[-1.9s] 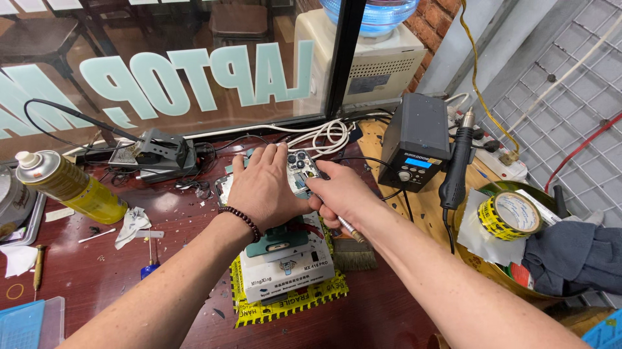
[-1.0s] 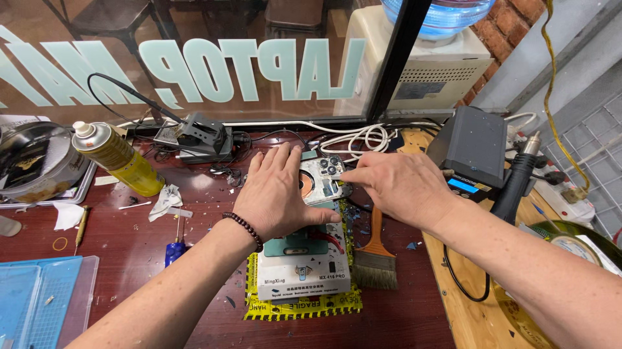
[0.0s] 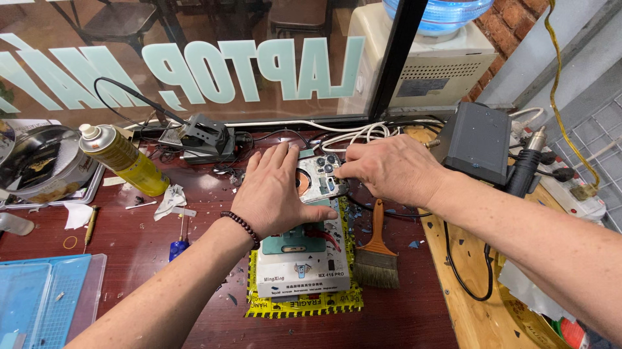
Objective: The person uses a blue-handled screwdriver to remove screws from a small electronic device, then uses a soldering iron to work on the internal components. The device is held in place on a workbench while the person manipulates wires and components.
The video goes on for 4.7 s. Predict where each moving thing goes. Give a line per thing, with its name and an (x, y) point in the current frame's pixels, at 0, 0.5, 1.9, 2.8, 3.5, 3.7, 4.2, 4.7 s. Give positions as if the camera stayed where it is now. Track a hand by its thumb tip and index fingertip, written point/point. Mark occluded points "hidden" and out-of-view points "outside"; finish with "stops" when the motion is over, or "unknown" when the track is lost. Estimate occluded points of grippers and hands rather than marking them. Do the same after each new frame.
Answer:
metal craft knife: (332, 174) (331, 175) (374, 242) hidden hidden hidden hidden hidden
left hand: (330, 219)/(291, 142) (331, 219)/(292, 142) (336, 226)/(297, 144) (334, 227)/(302, 157) (325, 220)/(304, 153) (326, 223)/(304, 157) (327, 222)/(302, 159) (326, 223)/(302, 150)
right hand: (364, 176)/(338, 173) (364, 182)/(341, 177) (326, 183)/(328, 169) (340, 178)/(332, 173) (336, 185)/(330, 177) (338, 187)/(332, 179) (337, 185)/(337, 175) (332, 185)/(330, 177)

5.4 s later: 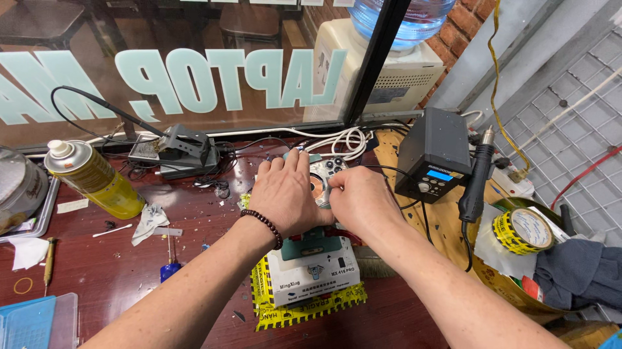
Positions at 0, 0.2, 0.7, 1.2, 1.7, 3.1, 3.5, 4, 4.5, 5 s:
right hand: (338, 193)/(330, 188) (339, 192)/(330, 184) (345, 198)/(337, 191) (340, 194)/(330, 189) (343, 199)/(333, 193) (332, 180)/(325, 173) (334, 183)/(327, 177) (342, 208)/(336, 200) (345, 205)/(337, 199) (350, 208)/(341, 202)

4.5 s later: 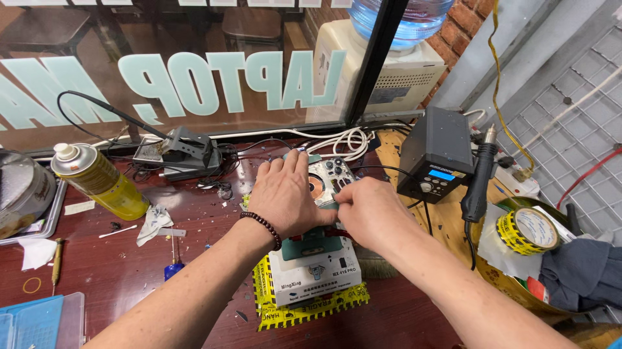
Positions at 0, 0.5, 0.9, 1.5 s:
metal craft knife: (330, 201) (333, 200) (327, 202) (350, 187)
right hand: (344, 205)/(336, 200) (349, 208)/(341, 202) (342, 205)/(334, 199) (359, 190)/(353, 181)

